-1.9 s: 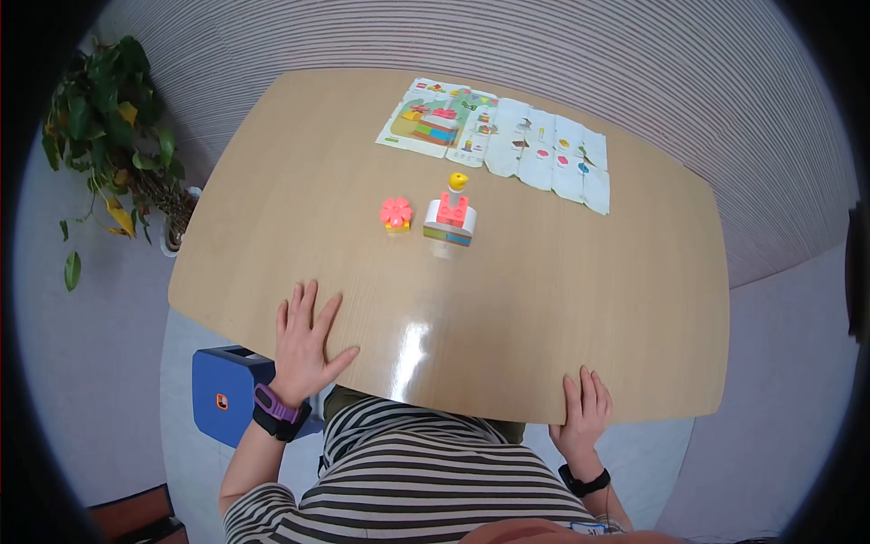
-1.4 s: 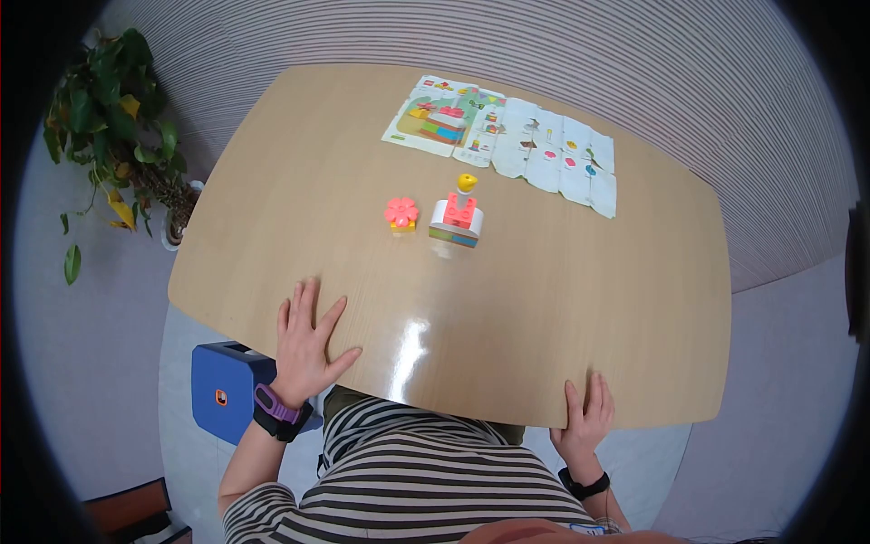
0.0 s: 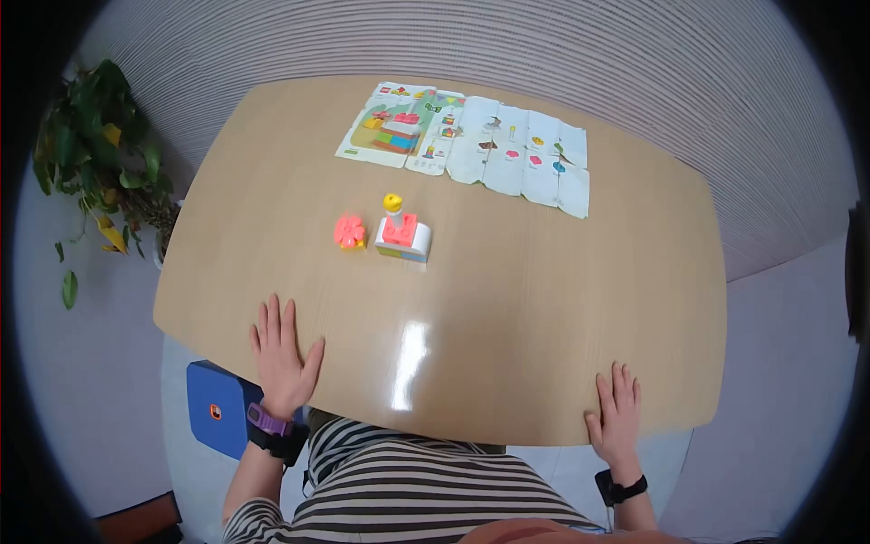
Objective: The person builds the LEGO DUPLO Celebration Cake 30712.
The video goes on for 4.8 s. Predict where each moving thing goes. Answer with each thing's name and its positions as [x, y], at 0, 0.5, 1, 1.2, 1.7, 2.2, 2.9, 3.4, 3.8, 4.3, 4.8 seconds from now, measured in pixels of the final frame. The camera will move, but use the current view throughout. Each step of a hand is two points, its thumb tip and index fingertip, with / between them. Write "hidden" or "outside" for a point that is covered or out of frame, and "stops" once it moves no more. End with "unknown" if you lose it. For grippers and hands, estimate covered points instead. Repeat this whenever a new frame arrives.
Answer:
left hand: [317, 344]/[288, 303] [316, 345]/[287, 302] [314, 342]/[286, 301] [313, 340]/[287, 301] [367, 393]/[332, 368] outside [333, 376]/[298, 349] [304, 362]/[288, 319] [291, 361]/[285, 317] [292, 369]/[275, 325] [283, 364]/[280, 315]
right hand: [585, 412]/[600, 377] [583, 418]/[597, 380] [581, 416]/[595, 379] [581, 417]/[596, 379] [585, 434]/[591, 397] [585, 451]/[589, 417] [590, 447]/[587, 416] [587, 455]/[583, 416] [593, 443]/[583, 413] [544, 438]/[547, 402] [410, 451]/[423, 427]

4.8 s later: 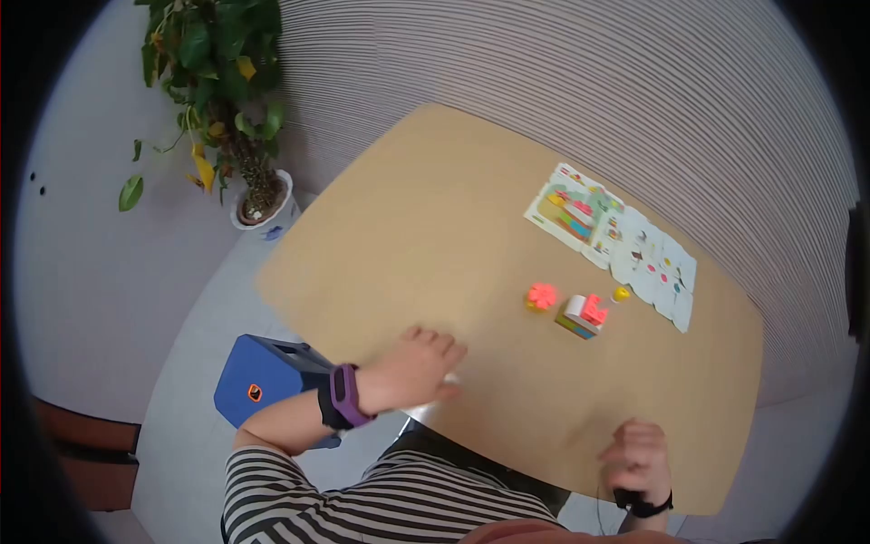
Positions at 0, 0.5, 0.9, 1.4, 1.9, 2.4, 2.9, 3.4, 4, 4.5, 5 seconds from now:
pink DUPLO flower on yellow brick: [541, 296] [550, 303] [556, 308] [553, 310] [557, 313] [553, 316] [554, 311] [557, 313] [556, 315] [557, 317] [550, 315]
left hand: [452, 393]/[461, 347] [551, 331]/[563, 288] [552, 329]/[562, 303] [548, 331]/[556, 304] [561, 330]/[566, 305] [551, 329]/[563, 304] [550, 326]/[562, 298] [560, 327]/[564, 304] [554, 328]/[564, 305] [560, 330]/[567, 306] [541, 330]/[558, 303]
right hand: [595, 477]/[604, 460] [591, 352]/[609, 313] [582, 337]/[592, 320] [583, 341]/[595, 324] [580, 342]/[593, 323] [584, 331]/[596, 314] [583, 334]/[597, 314] stops

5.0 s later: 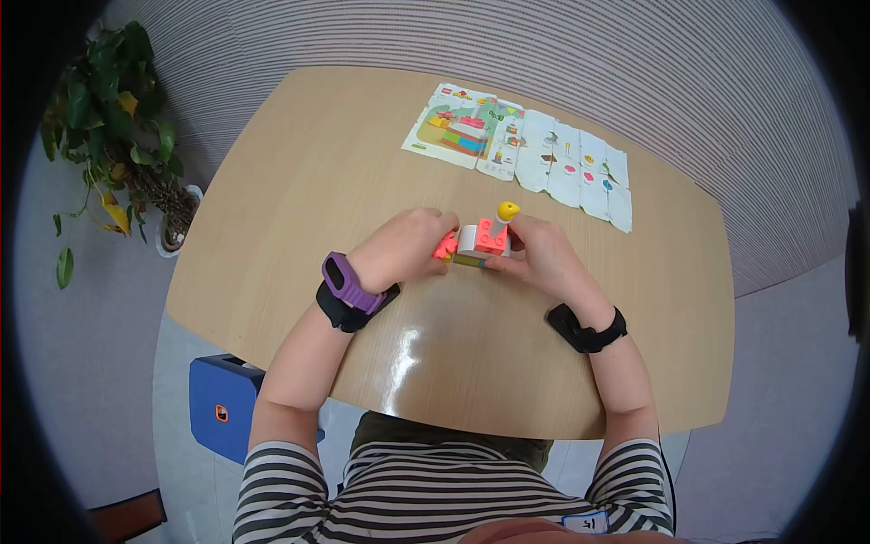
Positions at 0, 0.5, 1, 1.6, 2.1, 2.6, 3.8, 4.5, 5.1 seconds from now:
black glasses case: hidden hidden hidden hidden hidden [569, 452] [571, 488] [503, 311] [569, 242]
left hand: [441, 266]/[452, 231] [446, 263]/[452, 231] [441, 260]/[448, 229] [457, 261]/[455, 235] [458, 261]/[456, 235] [458, 259]/[456, 231] [577, 469]/[585, 465] [483, 331]/[494, 321] [490, 321]/[553, 194]
right hand: [492, 264]/[502, 230] [489, 264]/[505, 236] [492, 264]/[502, 230] [492, 265]/[506, 235] [493, 265]/[505, 234] [493, 265]/[503, 231] [576, 295]/[582, 264] [525, 369]/[514, 311] [542, 313]/[594, 220]

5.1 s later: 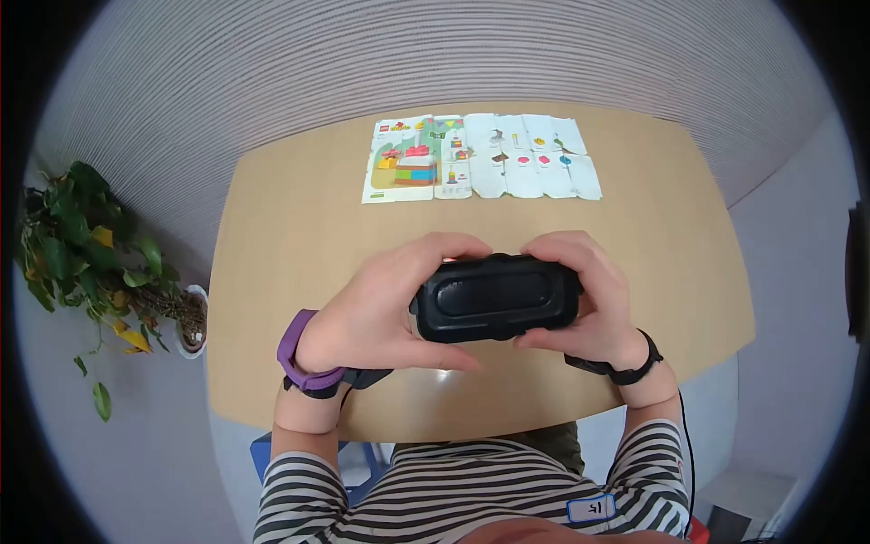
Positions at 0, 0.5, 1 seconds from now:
black glasses case: [496, 298] [595, 395] [562, 415]
left hand: [466, 363]/[482, 243] [541, 416]/[546, 327] [463, 329]/[542, 258]
right hand: [512, 336]/[527, 251] [595, 391]/[615, 326] [563, 430]/[591, 417]

